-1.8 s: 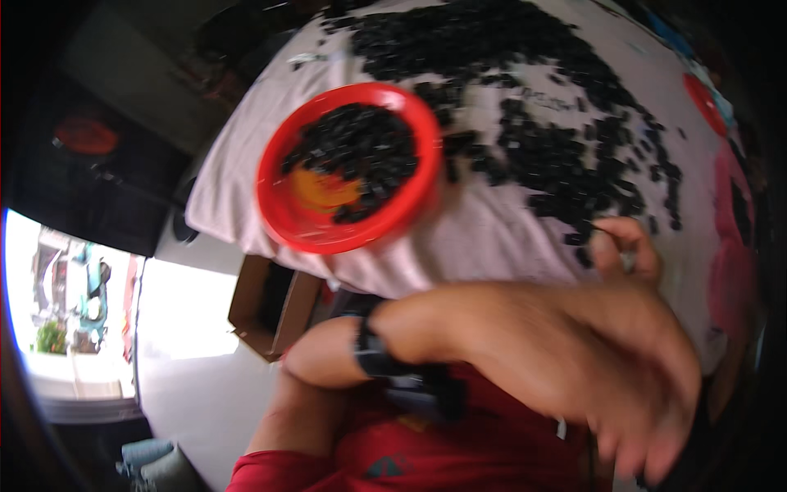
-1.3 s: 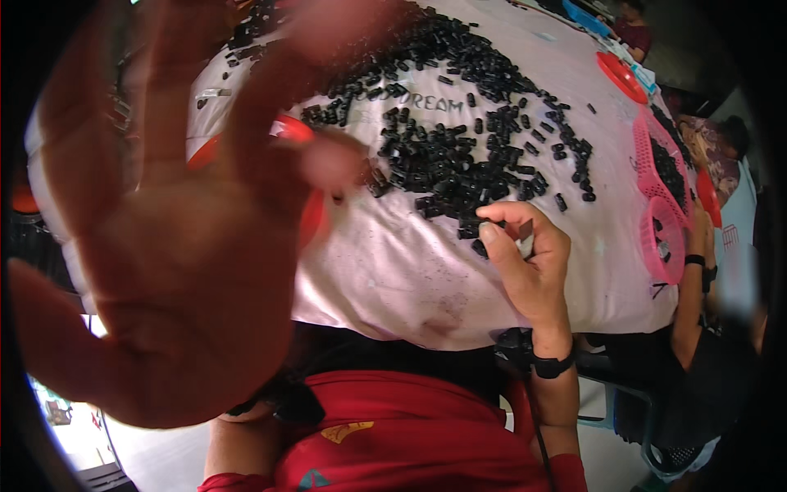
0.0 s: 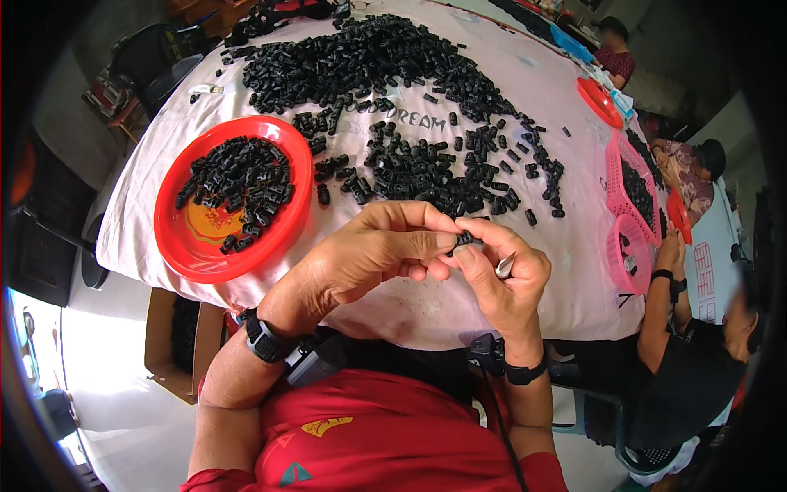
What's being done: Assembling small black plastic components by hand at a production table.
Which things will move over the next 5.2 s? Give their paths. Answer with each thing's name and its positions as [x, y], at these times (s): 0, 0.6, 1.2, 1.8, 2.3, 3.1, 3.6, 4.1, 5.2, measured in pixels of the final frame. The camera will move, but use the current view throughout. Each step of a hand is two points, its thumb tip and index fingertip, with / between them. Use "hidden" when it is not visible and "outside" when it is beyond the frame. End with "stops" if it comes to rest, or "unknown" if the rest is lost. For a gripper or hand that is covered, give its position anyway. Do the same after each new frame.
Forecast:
small metal blade with white handle: [504, 267] [507, 261] [481, 255] [477, 253] [475, 251] [501, 263] [488, 271] [483, 275] [473, 249]
small black plastic component: [462, 241] [454, 237] [456, 246] [457, 243] [457, 242] [454, 225] [453, 234] [447, 230] [450, 241]
left hand: [447, 234]/[458, 234] [437, 232]/[459, 225] [443, 240]/[463, 237] [445, 236]/[460, 236] [447, 234]/[461, 236] [441, 218]/[460, 214] [439, 224]/[455, 218] [436, 222]/[455, 215] [441, 230]/[463, 230]
right hand: [461, 248]/[462, 223] [468, 248]/[483, 239] [433, 268]/[471, 254] [431, 265]/[476, 259] [431, 262]/[474, 258] [463, 240]/[472, 228] [449, 251]/[462, 218] [445, 246]/[459, 232] [427, 264]/[465, 251]

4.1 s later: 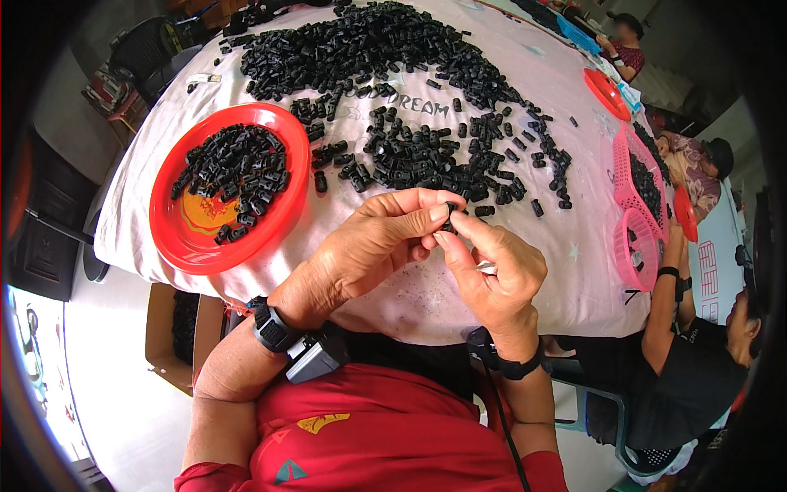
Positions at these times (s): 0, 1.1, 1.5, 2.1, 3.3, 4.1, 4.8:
small metal blade with white handle: [487, 267] [477, 239] [475, 239] [477, 238] [475, 238] [486, 246] [494, 251]
left hand: [438, 209]/[457, 202] [443, 219]/[466, 218] [443, 221]/[467, 220] [442, 219]/[464, 218] [444, 220]/[463, 218] [438, 210]/[450, 211] [439, 203]/[453, 204]
right hand: [446, 235]/[462, 220] [427, 254]/[468, 240] [426, 254]/[471, 242] [427, 252]/[472, 244] [433, 246]/[462, 241] [448, 233]/[463, 209] [450, 233]/[464, 223]

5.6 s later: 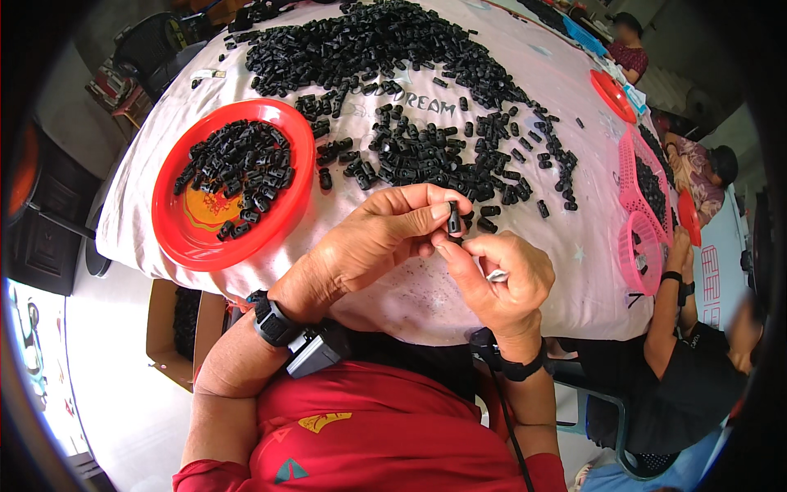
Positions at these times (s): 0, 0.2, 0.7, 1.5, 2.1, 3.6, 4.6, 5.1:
small metal blade with white handle: [497, 276] [487, 247] [483, 239] [481, 243] [500, 250] [512, 239] [487, 232] [505, 249]
small black plastic component: [454, 218] [454, 222] [456, 229] [457, 233] [462, 225] hidden hidden hidden
left hand: [443, 208]/[465, 206] [446, 211]/[469, 206] [448, 218]/[474, 219] [449, 221]/[473, 225] [452, 219]/[470, 210] [403, 166]/[407, 154] [411, 178]/[423, 180] [428, 197]/[453, 196]
right hand: [445, 248]/[468, 245] [433, 251]/[468, 241] [430, 252]/[470, 239] [431, 256]/[466, 241] [455, 235]/[463, 217] [485, 211]/[477, 218] [459, 223]/[469, 211] [465, 229]/[471, 225]

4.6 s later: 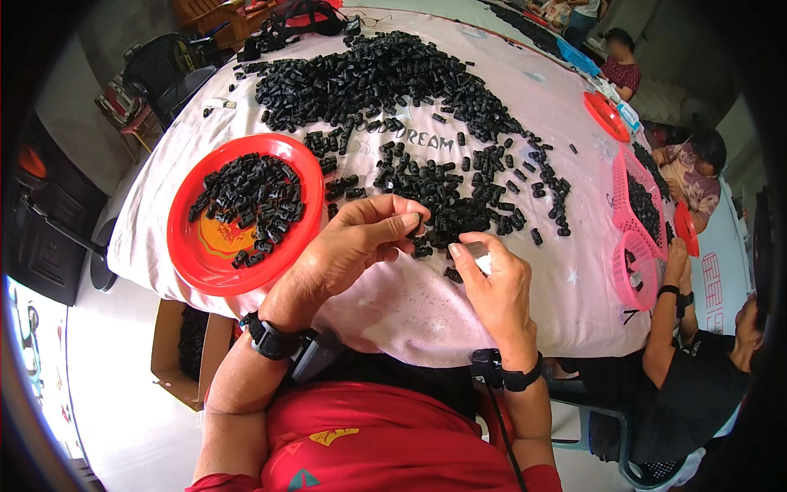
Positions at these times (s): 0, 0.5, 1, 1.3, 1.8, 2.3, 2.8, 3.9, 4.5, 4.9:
small metal blade with white handle: [482, 261] [498, 276] [488, 282] [486, 283] [500, 271] [495, 275] [498, 277] [475, 275] stops
small black plastic component: hidden [439, 243] [444, 257] [449, 257] [453, 260] [451, 258] [445, 253] [451, 266] stops
left hand: [412, 214]/[423, 215] [427, 231]/[450, 229] [434, 245]/[449, 240] [435, 244]/[446, 242] [441, 250]/[450, 258] [439, 252]/[454, 259] [437, 244]/[452, 253] [440, 258]/[454, 257] stops
right hand: [456, 253]/[465, 241] [461, 259]/[466, 255] [438, 280]/[461, 257] [447, 271]/[461, 252] [468, 252]/[466, 245] [455, 260]/[454, 245] [462, 259]/[471, 263] [429, 287]/[474, 282] stops

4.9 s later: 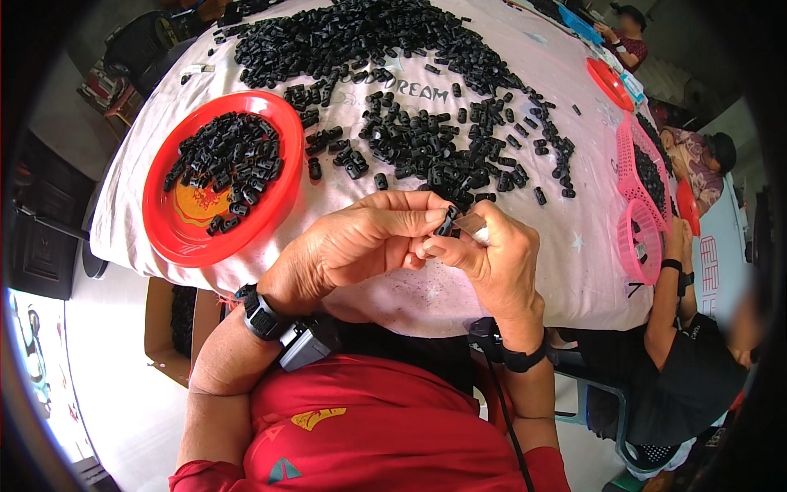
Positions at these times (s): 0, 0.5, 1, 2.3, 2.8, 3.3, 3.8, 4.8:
small metal blade with white handle: [476, 229] [498, 238] [495, 241] [473, 226] [470, 226] [463, 231] [469, 227] [504, 233]
small black plastic component: [448, 221] [444, 218] [442, 220] [446, 216] [445, 215] [444, 215] [445, 216] [450, 205]
left hand: [434, 212]/[451, 212] [433, 204]/[448, 216] [430, 204]/[449, 223] [438, 207]/[459, 210] [438, 208]/[457, 211] [438, 209]/[456, 214] [438, 211]/[456, 215] [430, 192]/[451, 187]
right hand: [424, 245]/[471, 240] [446, 235]/[469, 212] [453, 234]/[457, 206] [422, 241]/[465, 231] [420, 241]/[466, 233] [418, 246]/[461, 237] [419, 246]/[469, 238] [462, 216]/[465, 201]

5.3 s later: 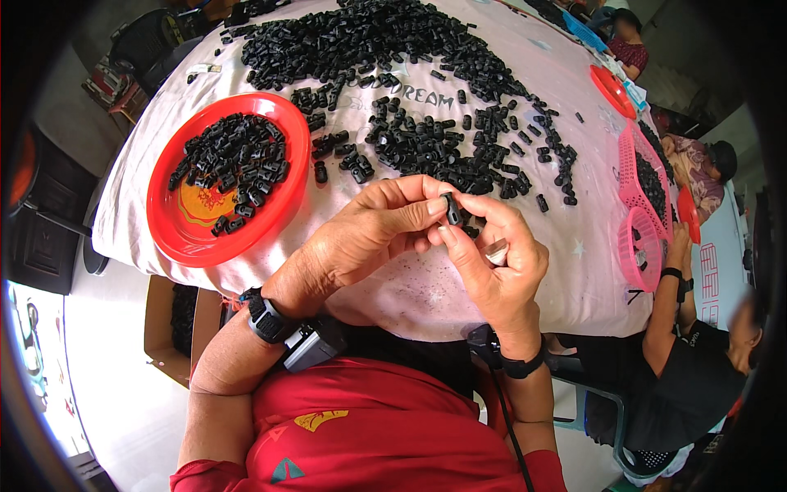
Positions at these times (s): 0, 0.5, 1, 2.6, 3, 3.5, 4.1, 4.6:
small metal blade with white handle: [497, 252] [486, 267] [493, 265] [515, 240] [519, 228] [537, 270] [535, 236] [519, 225]
small black plastic component: [453, 209] [451, 211] [453, 215] [464, 217] [284, 111] hidden hidden hidden
left hand: [437, 201]/[455, 200] [441, 204]/[459, 205] [441, 208]/[460, 207] [446, 213]/[450, 217] [272, 117]/[292, 113] [532, 112]/[545, 122] [440, 171]/[435, 163] [399, 215]/[400, 186]
right hand: [451, 233]/[467, 203] [450, 229]/[460, 214] [447, 235]/[468, 215] [479, 214]/[474, 199] [491, 200]/[478, 197] [557, 211]/[547, 205] [536, 189]/[520, 187] [493, 197]/[484, 197]

